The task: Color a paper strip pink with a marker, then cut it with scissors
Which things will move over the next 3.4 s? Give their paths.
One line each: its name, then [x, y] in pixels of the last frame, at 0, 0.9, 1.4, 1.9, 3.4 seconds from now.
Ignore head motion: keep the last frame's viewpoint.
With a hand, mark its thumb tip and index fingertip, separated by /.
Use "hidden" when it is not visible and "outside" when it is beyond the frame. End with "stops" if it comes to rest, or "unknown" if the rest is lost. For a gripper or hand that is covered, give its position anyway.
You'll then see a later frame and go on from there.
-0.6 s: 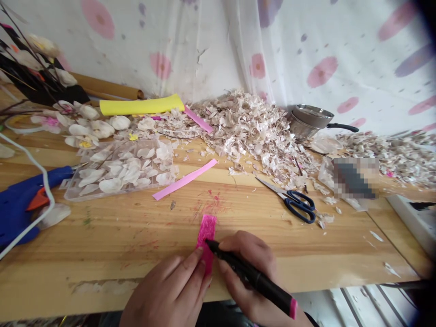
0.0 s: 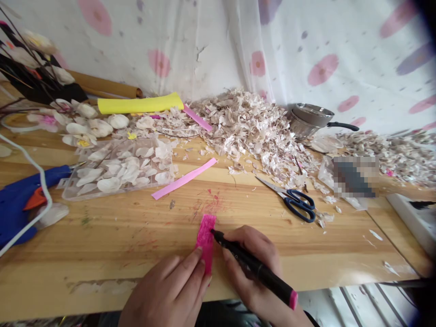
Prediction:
bright pink colored paper strip: [205, 242] [205, 243] [205, 250] [199, 283] [203, 259]
black marker with pink end: [255, 268] [250, 271] [281, 245] [288, 248] [247, 309]
left hand: [202, 276]/[206, 267] [201, 275]/[206, 267] [211, 288]/[209, 270] [164, 277]/[183, 278] [201, 292]/[204, 273]
right hand: [224, 259]/[221, 254] [222, 261]/[218, 253] [257, 231]/[255, 226] [270, 237]/[261, 234] [242, 290]/[237, 290]

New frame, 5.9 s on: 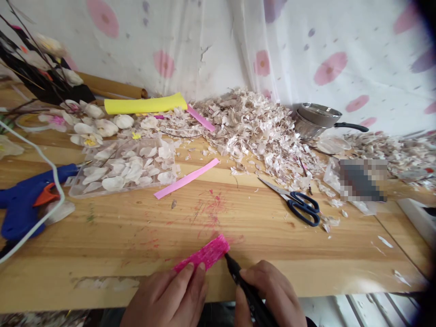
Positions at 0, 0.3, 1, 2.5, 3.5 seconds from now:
black marker with pink end: [248, 292] [247, 292] [219, 301] [226, 297] [217, 307]
left hand: [194, 285]/[199, 273] [198, 285]/[202, 272] [190, 298]/[203, 281] [171, 310]/[189, 292] [173, 310]/[191, 288]
right hand: [241, 284]/[236, 288] [240, 284]/[239, 280] [224, 286]/[219, 280] [219, 288]/[212, 283] [213, 298]/[207, 291]

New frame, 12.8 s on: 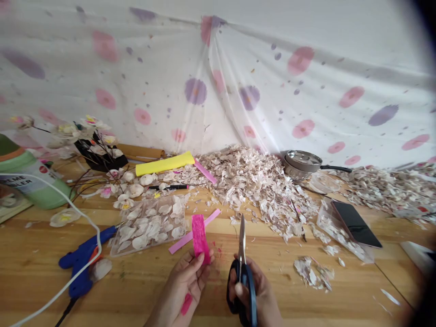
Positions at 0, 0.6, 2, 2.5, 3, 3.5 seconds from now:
bright pink colored paper strip: [200, 239] [211, 251] [200, 238] [198, 230] [203, 237] [205, 238]
blue-handled scissors: [242, 271] [227, 264] [235, 273] [223, 290] [220, 295] [218, 294]
left hand: [206, 257]/[203, 249] [211, 259]/[212, 258] [208, 240]/[204, 252] [204, 237]/[202, 229] [210, 244]/[206, 235] [212, 244]/[208, 235]
right hand: [234, 286]/[236, 257] [210, 268]/[225, 251] [228, 283]/[226, 263] [231, 317]/[212, 296] [231, 323]/[206, 297] [220, 320]/[205, 296]

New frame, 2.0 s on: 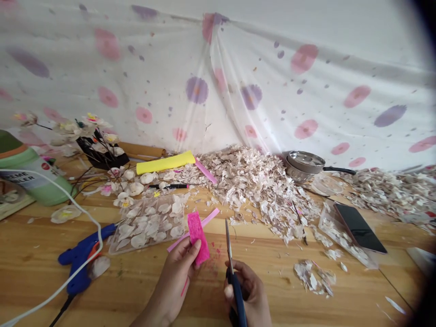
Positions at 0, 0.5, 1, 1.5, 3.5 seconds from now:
bright pink colored paper strip: [198, 238] [196, 230] [201, 238] [203, 238] [215, 253]
blue-handled scissors: [232, 275] [220, 293] [216, 298] [214, 296] hidden
left hand: [205, 240]/[202, 253] [202, 237]/[201, 230] [207, 245]/[204, 235] [209, 245]/[206, 236] [208, 182]/[207, 184]
right hand: [225, 286]/[225, 265] [227, 321]/[209, 298] outside/[203, 298] [216, 323]/[202, 298] unknown

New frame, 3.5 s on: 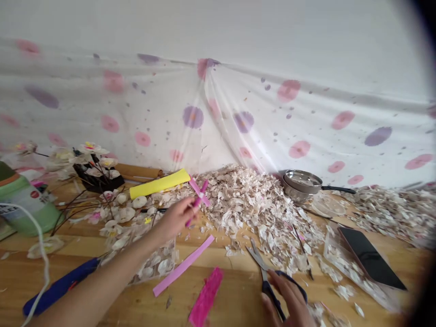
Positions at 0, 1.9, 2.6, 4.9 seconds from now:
magenta felt-tip pen: [197, 203] outside outside hidden

